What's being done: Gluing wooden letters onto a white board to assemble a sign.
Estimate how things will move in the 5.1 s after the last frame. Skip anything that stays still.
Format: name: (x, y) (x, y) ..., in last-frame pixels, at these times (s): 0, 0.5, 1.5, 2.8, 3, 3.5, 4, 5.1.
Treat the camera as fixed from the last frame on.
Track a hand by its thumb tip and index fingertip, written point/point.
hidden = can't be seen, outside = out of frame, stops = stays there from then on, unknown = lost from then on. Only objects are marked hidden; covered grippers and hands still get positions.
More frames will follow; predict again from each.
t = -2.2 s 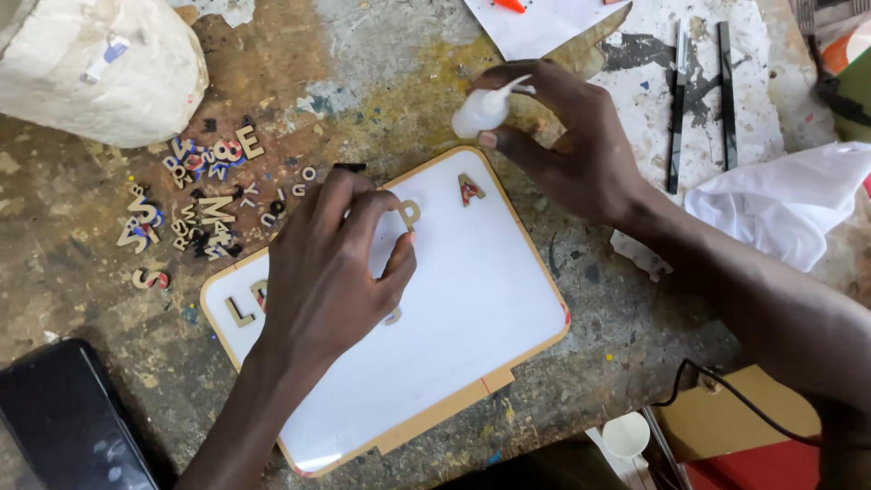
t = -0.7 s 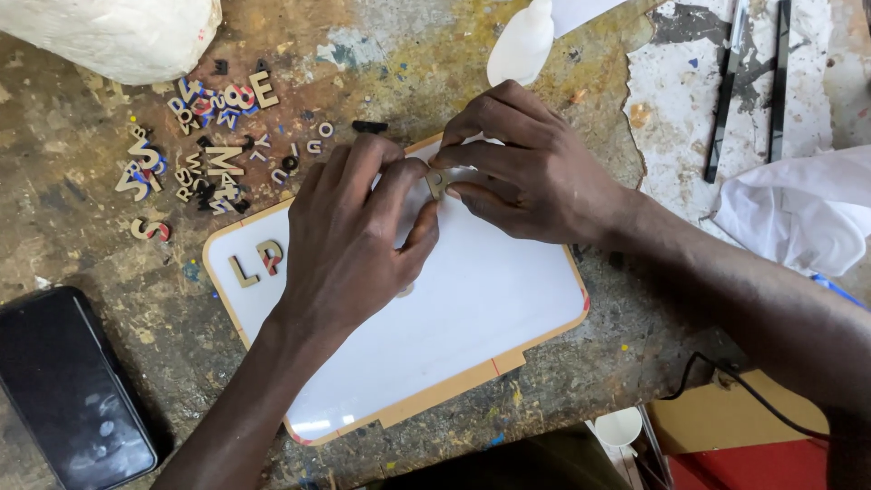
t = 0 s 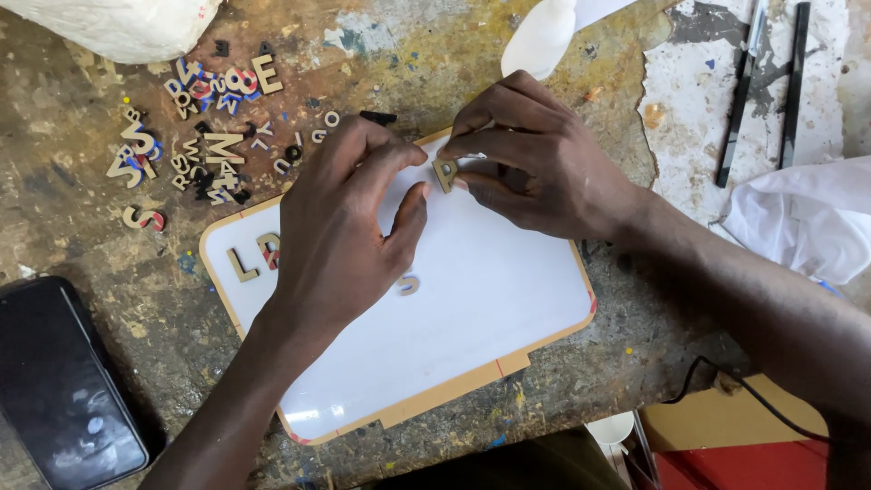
left hand: (416, 184)/(419, 161) (429, 198)/(429, 167) (435, 194)/(430, 170) (437, 192)/(430, 171) (435, 194)/(430, 170) (417, 193)/(424, 158) (429, 190)/(429, 166) (435, 194)/(429, 167)
right hand: (453, 170)/(440, 153) (449, 174)/(440, 159) (471, 167)/(453, 156) (476, 174)/(456, 164) stops

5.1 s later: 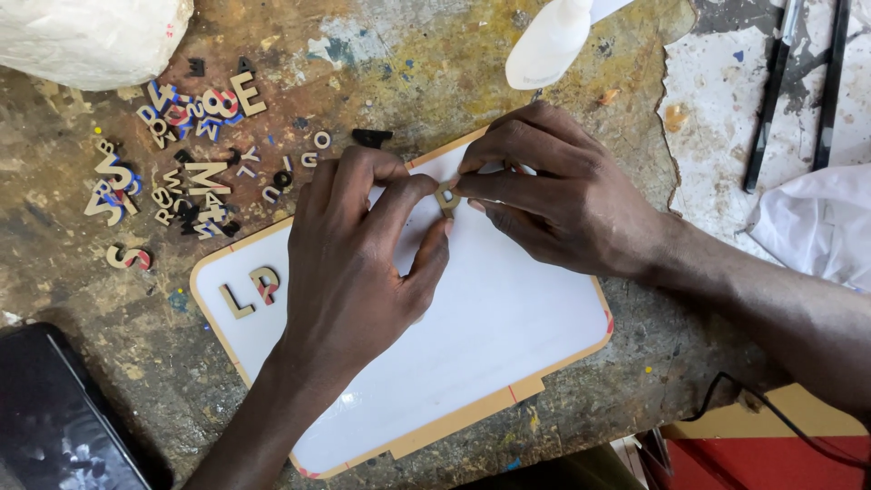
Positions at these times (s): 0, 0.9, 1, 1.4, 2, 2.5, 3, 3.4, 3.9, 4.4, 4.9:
left hand: (440, 219)/(432, 192) (443, 219)/(428, 205) (442, 221)/(429, 205) (430, 219)/(432, 196) (407, 220)/(431, 203) (423, 208)/(430, 208) (425, 209)/(431, 200) (433, 216)/(430, 208) (434, 214)/(430, 207) (437, 223)/(431, 192) (438, 223)/(433, 193)
right hand: (483, 203)/(459, 188) (483, 201)/(459, 195) (482, 200)/(456, 195) (484, 196)/(458, 198) (484, 197)/(456, 197) (460, 216)/(454, 199) (463, 211)/(454, 193) (465, 208)/(453, 192) (473, 205)/(455, 185) stops

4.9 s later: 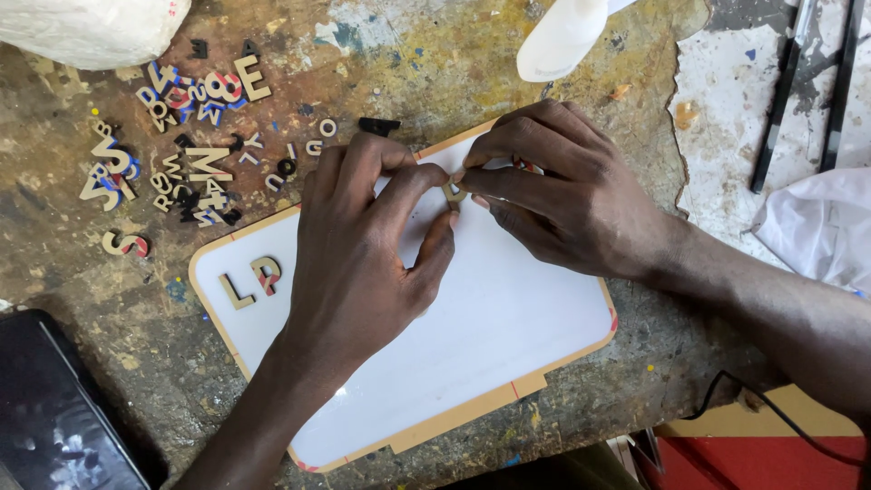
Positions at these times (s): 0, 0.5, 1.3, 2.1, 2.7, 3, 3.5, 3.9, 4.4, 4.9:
wooden letter P: (455, 192) (454, 191) (454, 192) (456, 188) (454, 188) (454, 190) (454, 192) (456, 203) (456, 220) (454, 219)
left hand: (445, 215)/(441, 184) (444, 210)/(439, 186) (445, 209)/(439, 193) (451, 205)/(436, 196) (450, 209)/(431, 202) (438, 210)/(440, 175) (424, 218)/(433, 192) (421, 237)/(425, 208) (460, 241)/(437, 208) (454, 236)/(443, 213)
right hand: (485, 198)/(464, 179) (484, 193)/(464, 183) (484, 195)/(465, 181) (484, 192)/(469, 185) (489, 196)/(466, 183) (490, 195)/(468, 184) (483, 192)/(461, 173) (484, 207)/(464, 169) (467, 228)/(452, 202) (463, 218)/(458, 210)

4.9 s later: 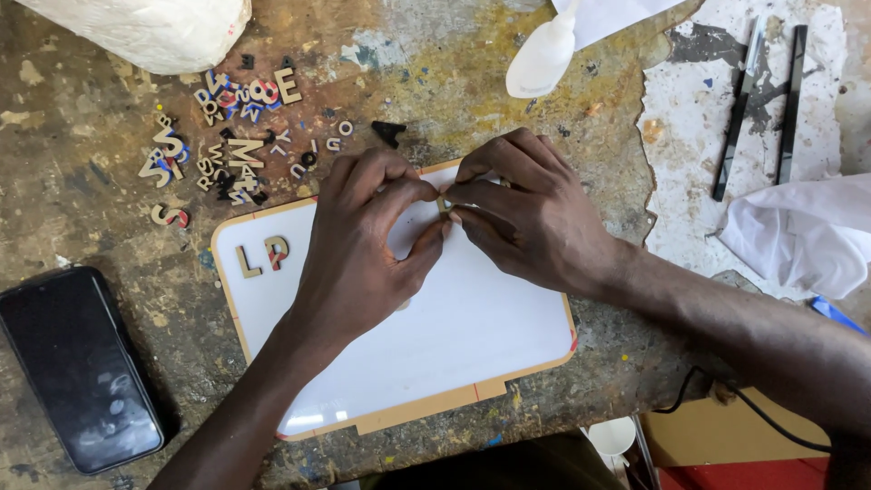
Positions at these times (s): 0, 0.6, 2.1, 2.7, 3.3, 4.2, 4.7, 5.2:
left hand: (445, 221)/(436, 201) (440, 219)/(437, 202) (416, 220)/(428, 198) (412, 221)/(429, 197) (434, 223)/(434, 193) (432, 219)/(428, 202) (435, 219)/(434, 199) (445, 216)/(434, 199)

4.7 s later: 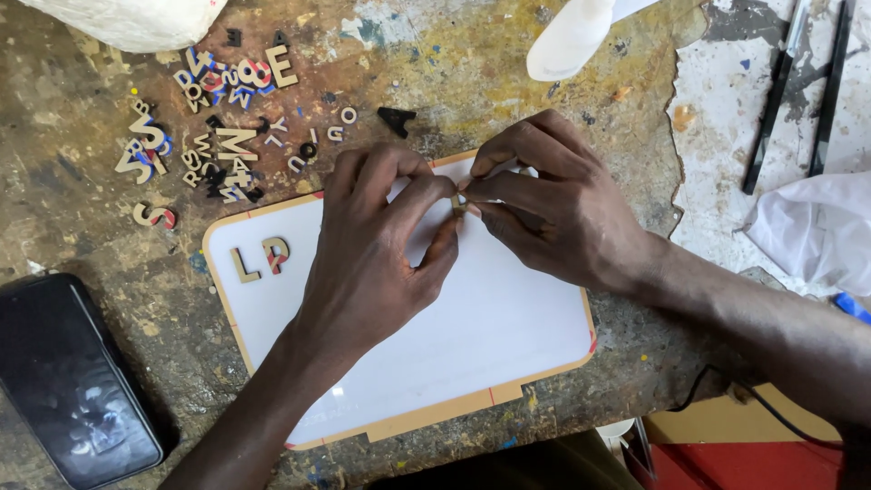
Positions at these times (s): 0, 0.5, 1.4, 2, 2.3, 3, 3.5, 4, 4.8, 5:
left hand: (452, 219)/(450, 197) (462, 215)/(450, 197) (454, 221)/(447, 202) (430, 227)/(438, 193) (336, 176)/(345, 149) (343, 175)/(350, 148) (366, 132)/(403, 76) (151, 179)/(162, 107) (263, 156)/(243, 125) (258, 154)/(230, 147)
right hand: (468, 199)/(470, 192) (470, 194)/(472, 196) (474, 204)/(468, 182) (489, 193)/(478, 170) (528, 157)/(521, 144) (611, 81)/(680, 41) (566, 101)/outside (598, 86)/outside (585, 93)/(604, 92) (592, 97)/(603, 96)

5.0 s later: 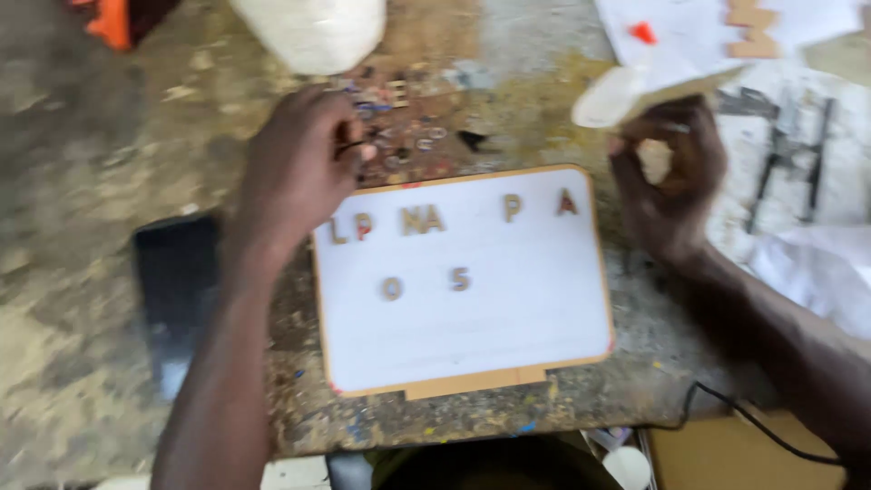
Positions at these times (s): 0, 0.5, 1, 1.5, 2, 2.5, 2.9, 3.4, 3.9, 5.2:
white plastic glue bottle: (608, 98) (608, 96) (558, 213) (601, 203) (594, 212) (553, 208) (587, 174) (587, 186) (574, 202) (569, 200)
wooden letter M: hidden (443, 168) (508, 203) (543, 211) (535, 216) (466, 162) (401, 189) (430, 210) stops
left hand: (365, 153)/(350, 143) (439, 163)/(436, 141) (495, 205)/(505, 173) (526, 228)/(532, 207) (519, 236)/(523, 209) (440, 179)/(453, 157) (383, 209)/(377, 189) (413, 234)/(414, 209) stops
right hand: (620, 135)/(628, 135) (595, 125)/(655, 50) (529, 229)/(542, 191) (553, 218)/(576, 196) (552, 225)/(567, 204) (539, 244)/(535, 163) (556, 201)/(567, 167) (568, 202)/(574, 173) (553, 221)/(560, 185) (547, 218)/(558, 181)

